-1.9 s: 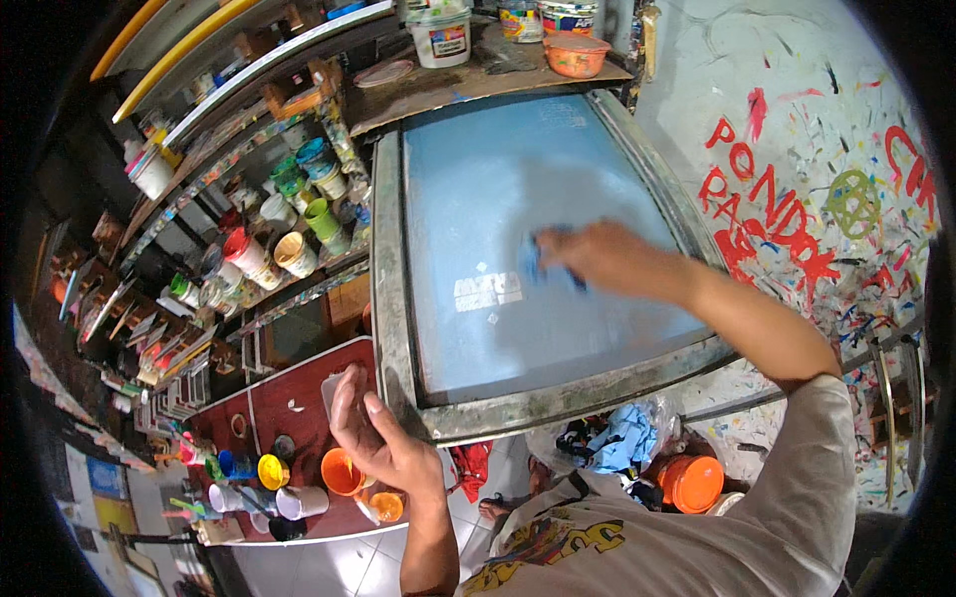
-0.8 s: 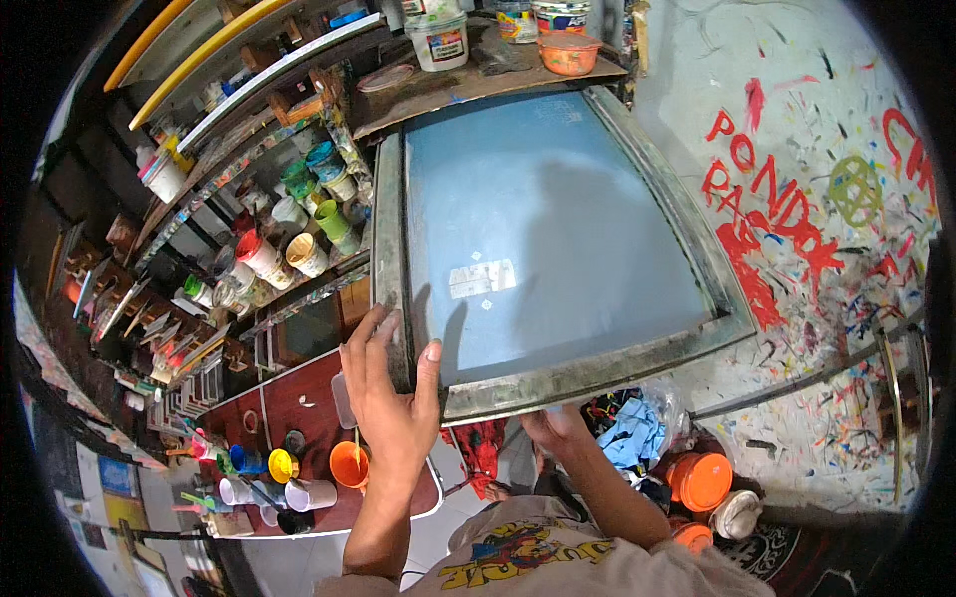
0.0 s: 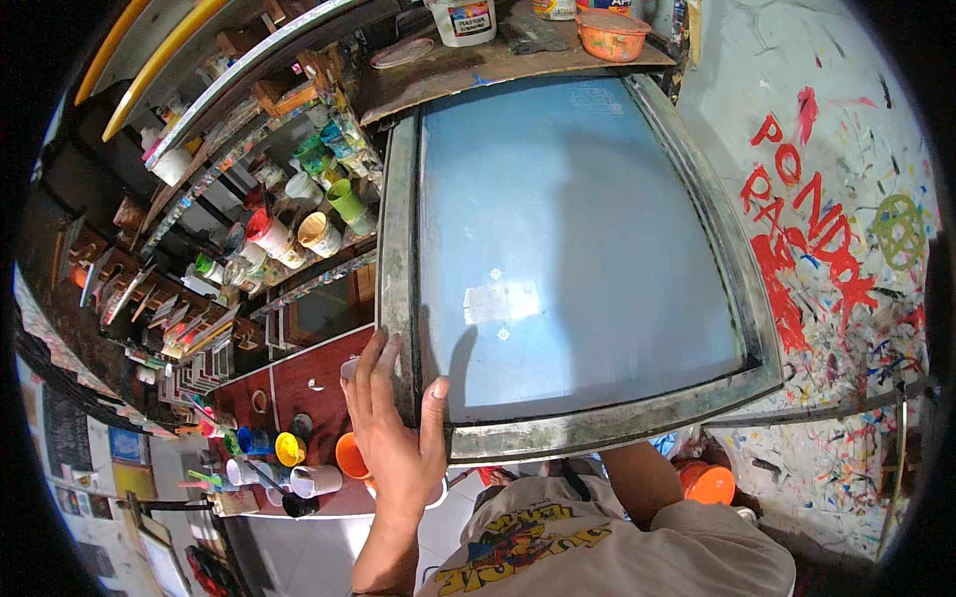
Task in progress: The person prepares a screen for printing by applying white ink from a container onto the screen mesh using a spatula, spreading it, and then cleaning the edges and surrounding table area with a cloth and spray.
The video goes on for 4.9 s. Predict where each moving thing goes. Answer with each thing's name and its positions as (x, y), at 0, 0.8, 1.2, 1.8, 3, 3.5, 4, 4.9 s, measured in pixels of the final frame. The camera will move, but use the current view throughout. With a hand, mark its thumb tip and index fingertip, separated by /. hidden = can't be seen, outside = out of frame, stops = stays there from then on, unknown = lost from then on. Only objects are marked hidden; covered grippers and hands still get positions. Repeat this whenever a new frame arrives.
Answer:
printing screen with blue mesh: (568, 261) (569, 256) (568, 258) (558, 261) (559, 257) (556, 265) (570, 266) (542, 272)
left hand: (431, 382)/(391, 342) (430, 379)/(387, 336) (430, 377)/(388, 336) (431, 375)/(389, 337) (437, 376)/(396, 339) (440, 375)/(397, 341) (436, 373)/(406, 339) (412, 383)/(373, 344)

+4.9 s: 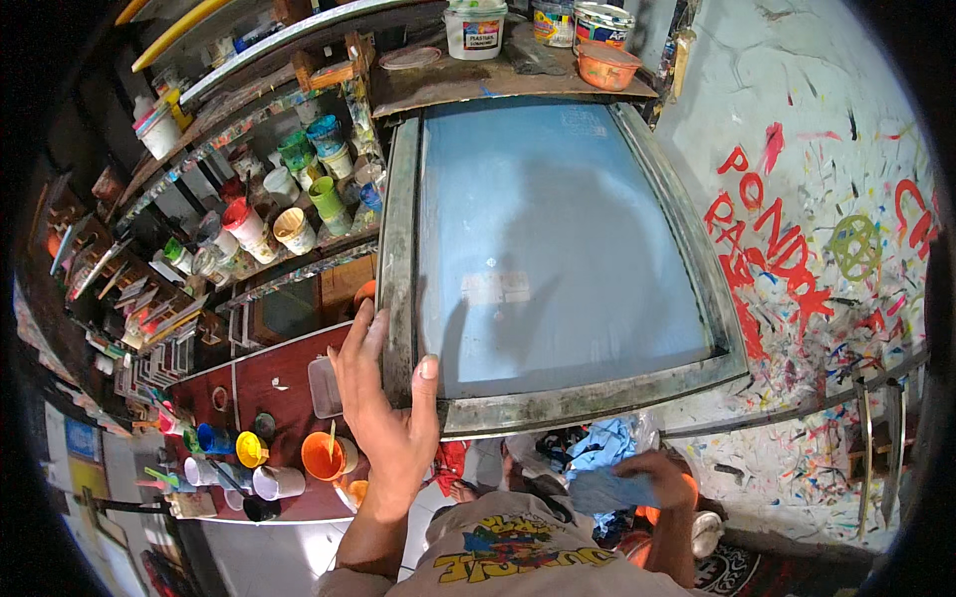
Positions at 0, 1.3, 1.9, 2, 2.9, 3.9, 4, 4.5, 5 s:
light blue cloth: hidden (540, 264) (550, 299) (551, 247) (466, 265) (570, 180) (612, 228) (452, 207) (476, 235)
left hand: (421, 356)/(384, 316) (426, 353)/(375, 316) (417, 359)/(371, 316) (413, 365)/(368, 319) (396, 370)/(369, 320) (372, 391)/(352, 339) (367, 396)/(351, 342) (370, 423)/(347, 360) (358, 427)/(333, 359)

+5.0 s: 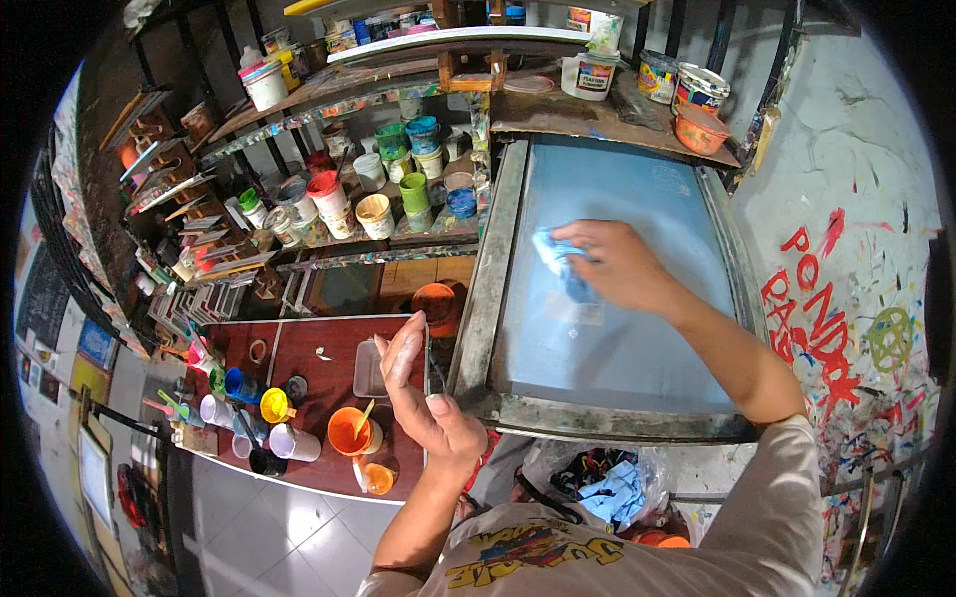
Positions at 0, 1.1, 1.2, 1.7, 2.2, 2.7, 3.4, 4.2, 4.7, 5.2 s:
light blue cloth: (560, 260) (478, 392) (491, 368) (723, 368) (600, 441) (558, 441) (425, 370) (366, 341) (370, 341) (380, 357)
printing screen with blue mesh: (615, 284) (597, 267) (603, 274) (581, 274) (600, 236) (579, 219) (558, 203) hidden hidden hidden
left hand: (434, 397)/(421, 334) (432, 424)/(410, 362) (435, 427)/(413, 365) (490, 302)/(463, 272) (527, 207)/(507, 191) (480, 232)/(460, 215) (292, 519)/(291, 512) (333, 514)/(330, 515) (353, 548)/(352, 551) (433, 515)/(443, 514)
right hand: (576, 257)/(551, 234) (515, 374)/(496, 369) (519, 371)/(503, 366) (731, 367)/(747, 339) (614, 431)/(607, 419) (571, 434)/(561, 406) (416, 362)/(413, 356) (372, 352)/(360, 343) (387, 349)/(367, 338) (396, 364)/(376, 359)

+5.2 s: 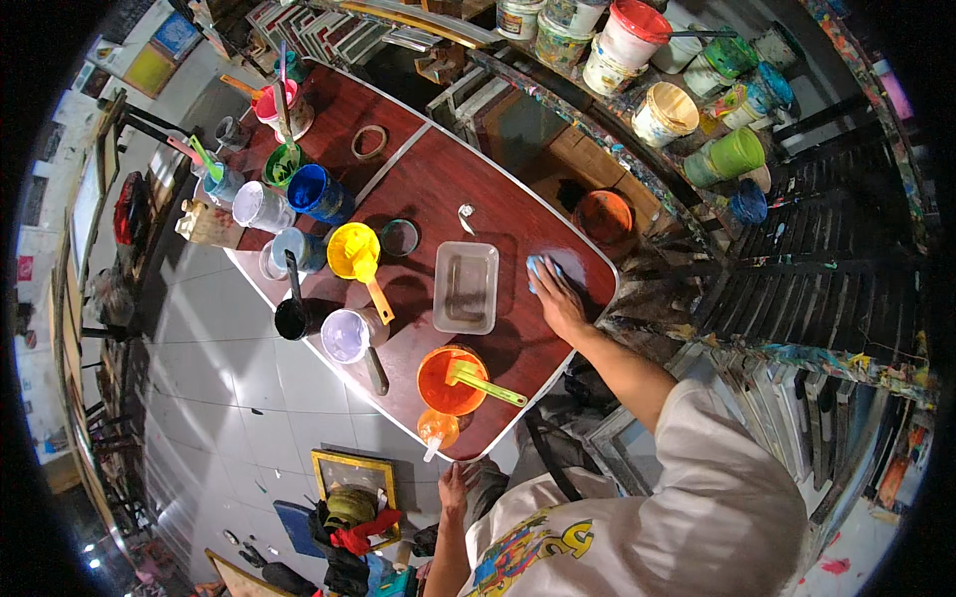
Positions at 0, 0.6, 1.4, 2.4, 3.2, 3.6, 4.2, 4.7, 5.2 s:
light blue cloth: (538, 269) (575, 281) (549, 292) (545, 284) (553, 218) (553, 303) (518, 309) (527, 225) (586, 286)
left hand: (457, 464)/(463, 459) (451, 455)/(461, 460) (448, 455)/(457, 458) (440, 452)/(446, 446) stops
right hand: (548, 291)/(531, 268) (584, 276)/(573, 262) (556, 298)/(552, 281) (534, 323)/(537, 289) (534, 246)/(541, 219) (559, 328)/(557, 295) (541, 333)/(520, 326) (531, 255)/(515, 232) (584, 313)/(579, 286)

